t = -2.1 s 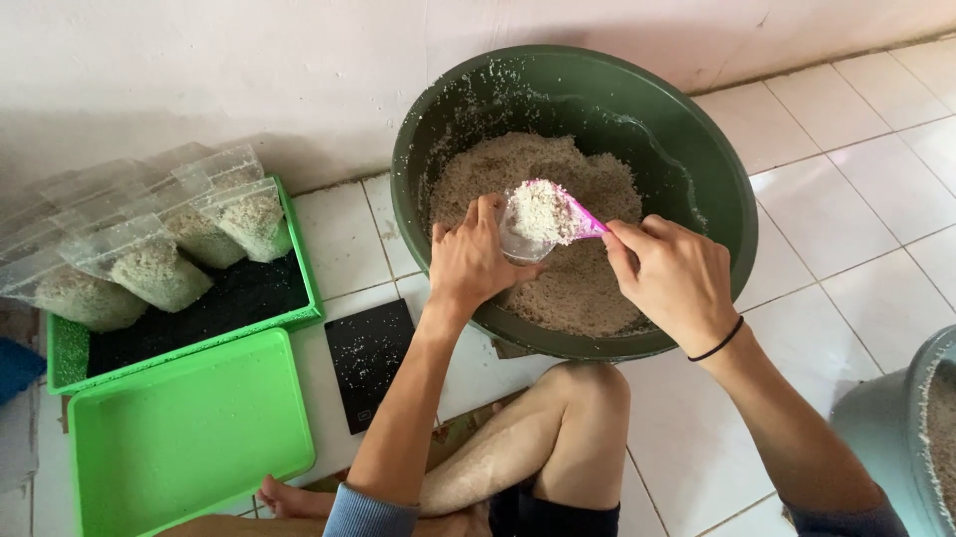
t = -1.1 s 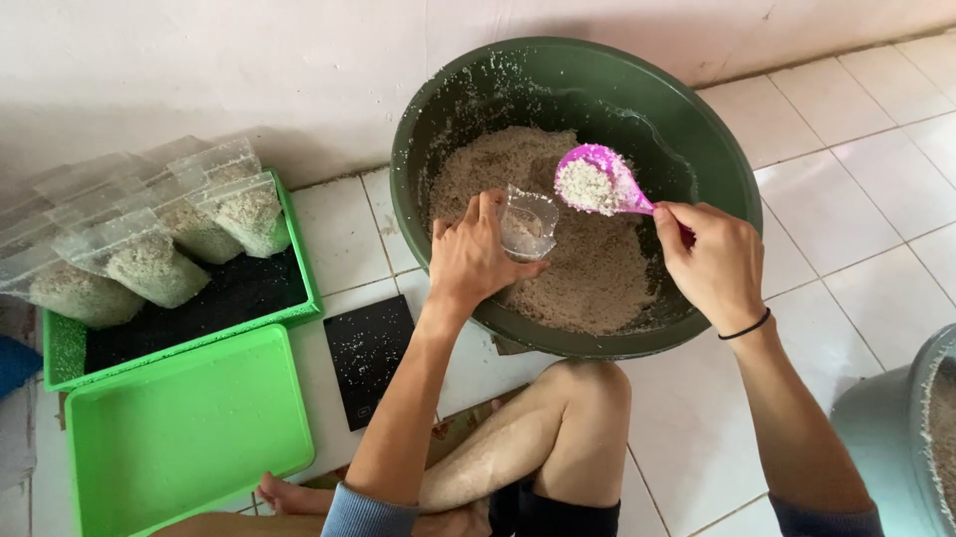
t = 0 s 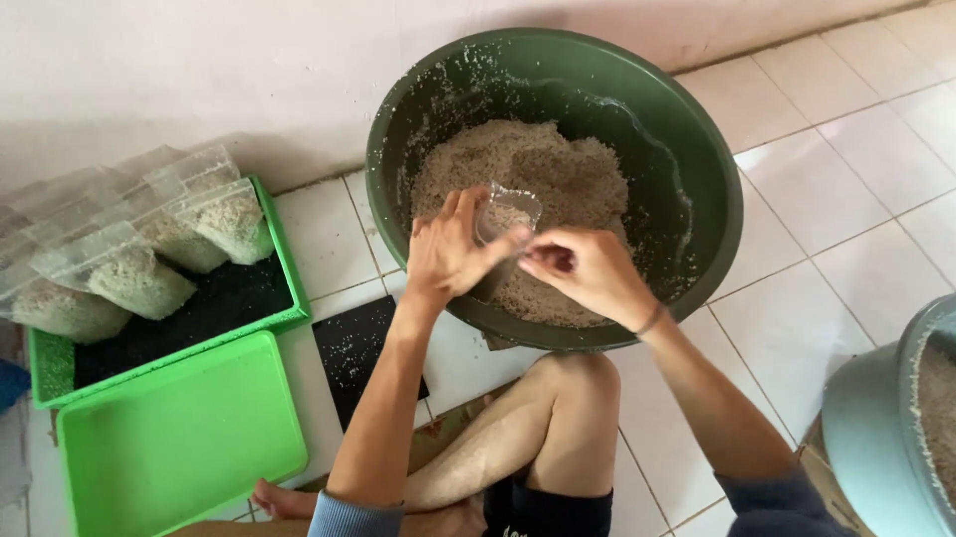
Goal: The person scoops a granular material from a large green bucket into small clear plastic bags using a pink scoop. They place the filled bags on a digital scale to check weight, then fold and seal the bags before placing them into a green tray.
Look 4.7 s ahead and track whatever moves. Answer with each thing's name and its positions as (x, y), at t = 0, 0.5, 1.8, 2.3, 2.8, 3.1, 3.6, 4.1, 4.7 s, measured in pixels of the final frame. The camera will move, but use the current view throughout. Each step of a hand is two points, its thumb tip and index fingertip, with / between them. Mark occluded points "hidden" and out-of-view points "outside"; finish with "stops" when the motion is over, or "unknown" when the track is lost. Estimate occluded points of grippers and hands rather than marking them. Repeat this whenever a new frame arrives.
clear zip bag filled with granules: (506, 224) (518, 243) (323, 193) (326, 348) (359, 344) (364, 345) (377, 349) (375, 337) (368, 330)
left hand: (532, 232)/(487, 203) (493, 245)/(495, 224) (255, 178)/(233, 183) (298, 352)/(290, 350) (334, 352)/(335, 354) (340, 358)/(332, 350) (351, 368)/(341, 360) (346, 356)/(341, 357) (340, 347)/(337, 346)
right hand: (528, 266)/(526, 252) (553, 238)/(558, 242) (397, 124)/(394, 149) (346, 317)/(350, 325) (394, 319)/(395, 324) (404, 326)/(393, 319) (417, 357)/(406, 337) (405, 345)/(394, 324) (395, 345)/(389, 326)

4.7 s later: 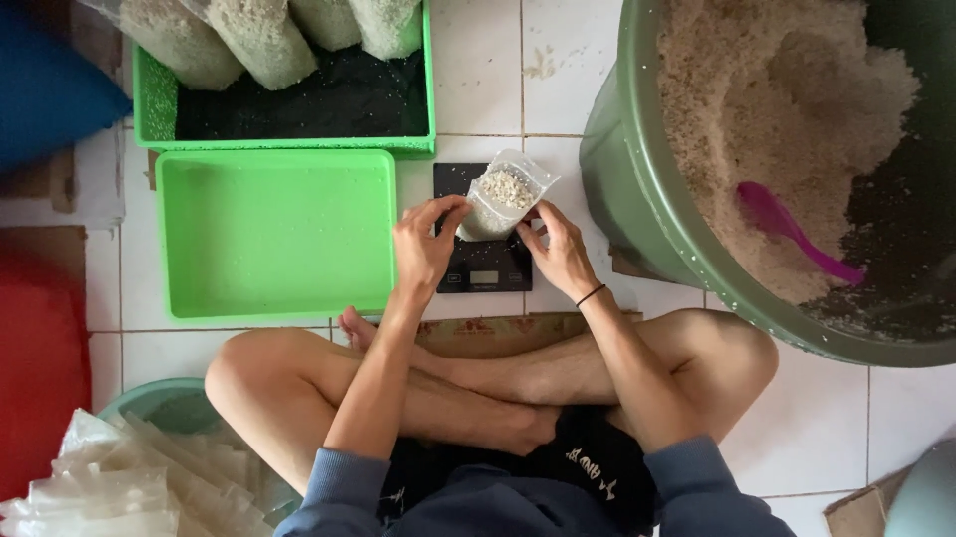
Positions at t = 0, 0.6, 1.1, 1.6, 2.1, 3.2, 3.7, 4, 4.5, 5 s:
clear zip bag filled with granules: (502, 197) (504, 205) (503, 207) (506, 206) (477, 200) (436, 196) (439, 196) (452, 199) (503, 214) (506, 211)
left hand: (469, 206)/(467, 203) (464, 218)/(464, 207) (464, 228)/(466, 203) (498, 222)/(482, 194) (456, 199)/(448, 197) (419, 191)/(409, 192) (420, 193)/(413, 194) (434, 198)/(425, 198) (485, 213)/(476, 209) (477, 209)/(472, 205)
right hand: (520, 225)/(521, 200) (531, 225)/(533, 190) (533, 229)/(532, 195) (536, 239)/(539, 204) (530, 264)/(539, 215) (510, 259)/(520, 208) (513, 258)/(519, 216) (514, 248)/(515, 220) (527, 230)/(525, 214) (543, 218)/(539, 215)

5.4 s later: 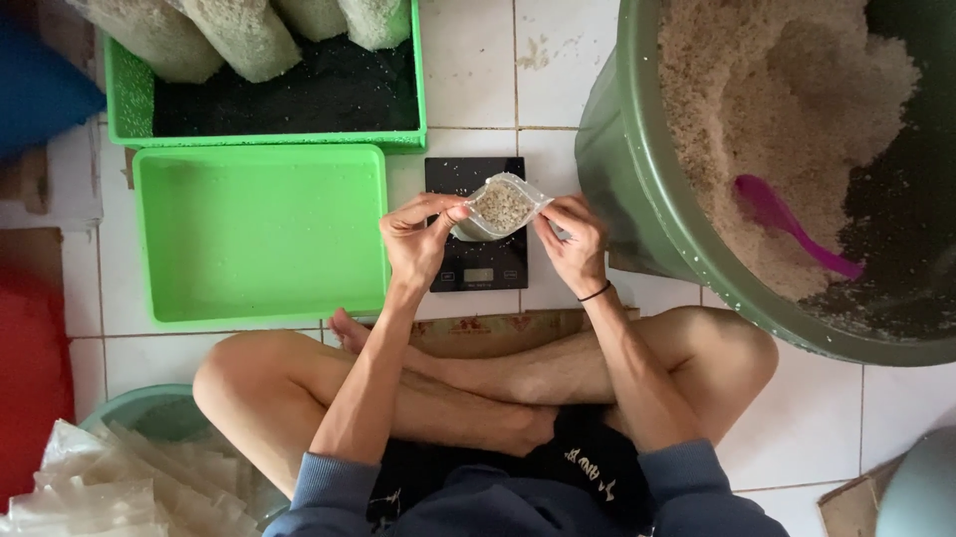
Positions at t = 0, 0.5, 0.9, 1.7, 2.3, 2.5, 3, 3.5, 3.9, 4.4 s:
clear zip bag filled with granules: (499, 207) (501, 214) (500, 215) (501, 212) (501, 225) (493, 225) (480, 224) (488, 216) (492, 222) (481, 223)
left hand: (471, 210)/(465, 206) (476, 229)/(461, 199) (476, 234)/(457, 197) (506, 274)/(460, 154) (514, 251)/(501, 206) (504, 241)/(492, 220) (460, 222)/(447, 210) (448, 210)/(445, 208) (469, 217)/(452, 216) (472, 225)/(461, 216)
right hand: (537, 212)/(533, 209) (536, 218)/(534, 212) (542, 222)/(534, 196) (515, 247)/(528, 178) (504, 241)/(512, 208) (512, 222)/(514, 213) (522, 207)/(531, 201) (521, 204)/(528, 197) (519, 208)/(526, 202) (491, 219)/(503, 207)

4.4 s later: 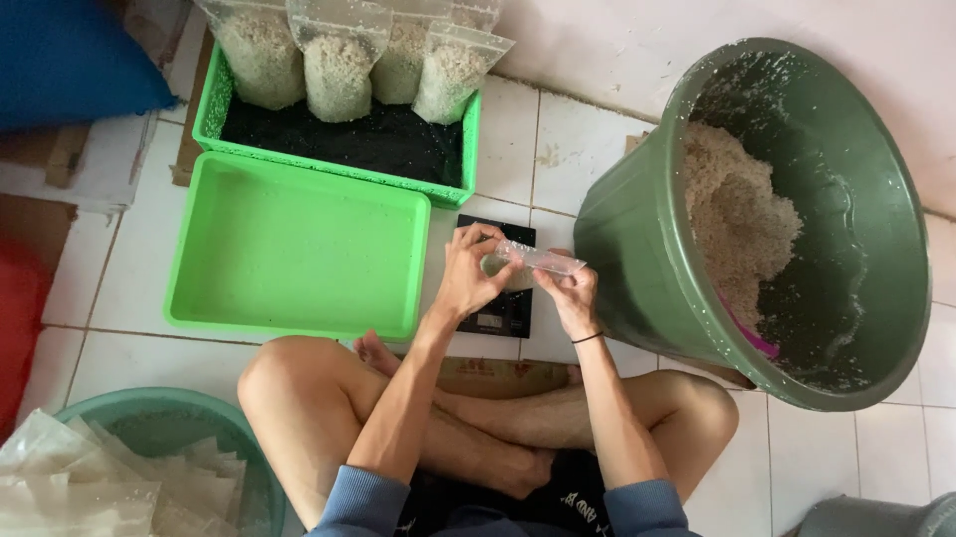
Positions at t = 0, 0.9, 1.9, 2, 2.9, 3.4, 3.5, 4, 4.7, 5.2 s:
clear zip bag filled with granules: (521, 270) (525, 265) (524, 266) (525, 266) (527, 264) (525, 263) (525, 261) (525, 262) (539, 257) (520, 278)
left hand: (518, 269)/(509, 261) (523, 268)/(511, 254) (519, 266)/(508, 263) (517, 266)/(508, 264) (520, 261)/(508, 257) (519, 257)/(507, 256) (518, 258)/(503, 256) (501, 256)/(491, 256) (537, 311)/(480, 250) (527, 307)/(464, 258)
right hand: (527, 268)/(536, 261) (523, 261)/(530, 251) (530, 265)/(543, 244) (528, 264)/(537, 252) (539, 263)/(544, 255) (550, 263)/(553, 260) (556, 264)/(560, 259) (561, 260)/(562, 261) (553, 256)/(559, 259) (563, 289)/(568, 283)

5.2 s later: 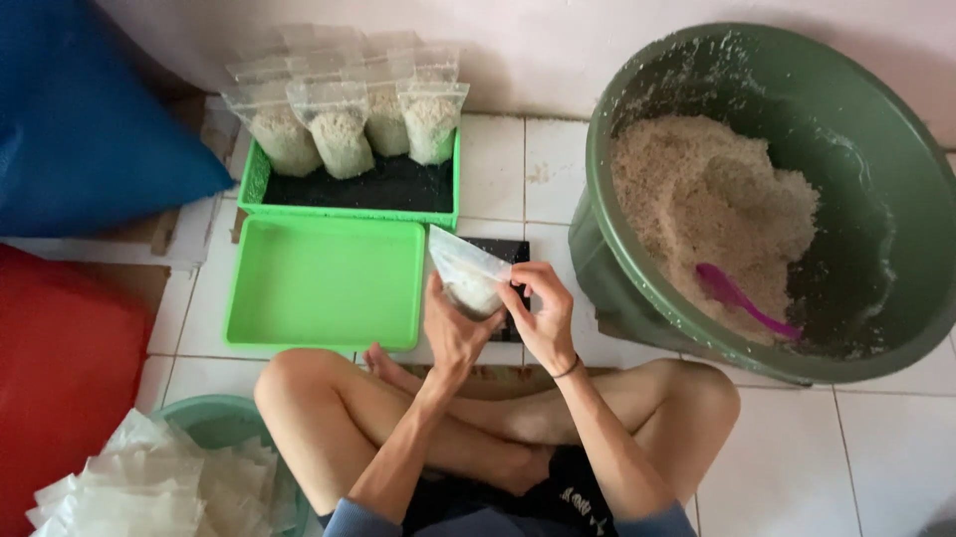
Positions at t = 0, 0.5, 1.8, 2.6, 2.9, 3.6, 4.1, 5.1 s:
clear zip bag filled with granules: (471, 277) (383, 137) (389, 131) stops
empty clear zip bag: hidden hidden hidden hidden hidden outside outside (468, 275)
left hand: (504, 309)/(435, 270) (418, 177)/(349, 143) (407, 159)/(365, 157) (394, 173)/(382, 170) (420, 271)/(422, 260) outside outside (497, 332)/(446, 229)
right hand: (500, 280)/(503, 275) (520, 286)/(517, 278) (511, 296)/(505, 286) (508, 294)/(502, 286) (508, 301)/(501, 291) (513, 311)/(506, 301) (514, 318)/(505, 310) (508, 313)/(506, 299)

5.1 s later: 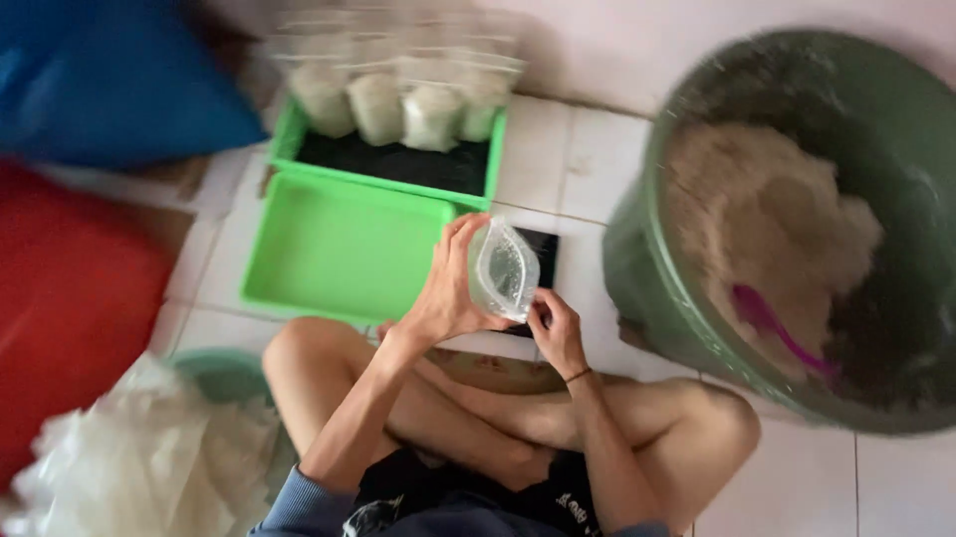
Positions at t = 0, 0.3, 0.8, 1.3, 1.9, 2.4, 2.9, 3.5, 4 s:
empty clear zip bag: (503, 270) (527, 288) (532, 284) (518, 289) (505, 313) (528, 299) (534, 315) (527, 314) (518, 313)
left hand: (522, 330)/(485, 217) (535, 339)/(510, 255) (542, 345)/(541, 271) (499, 338)/(506, 244) (518, 349)/(535, 274) (500, 321)/(524, 267) (511, 277)/(519, 291) (515, 280)/(523, 294) (508, 274)/(514, 287)
right hand: (530, 308)/(531, 293) (577, 298)/(566, 283) (519, 328)/(554, 271) (508, 334)/(562, 293) (496, 364)/(541, 286) (519, 351)/(568, 293) (514, 374)/(559, 317) (512, 375)/(547, 312) (501, 373)/(534, 312)

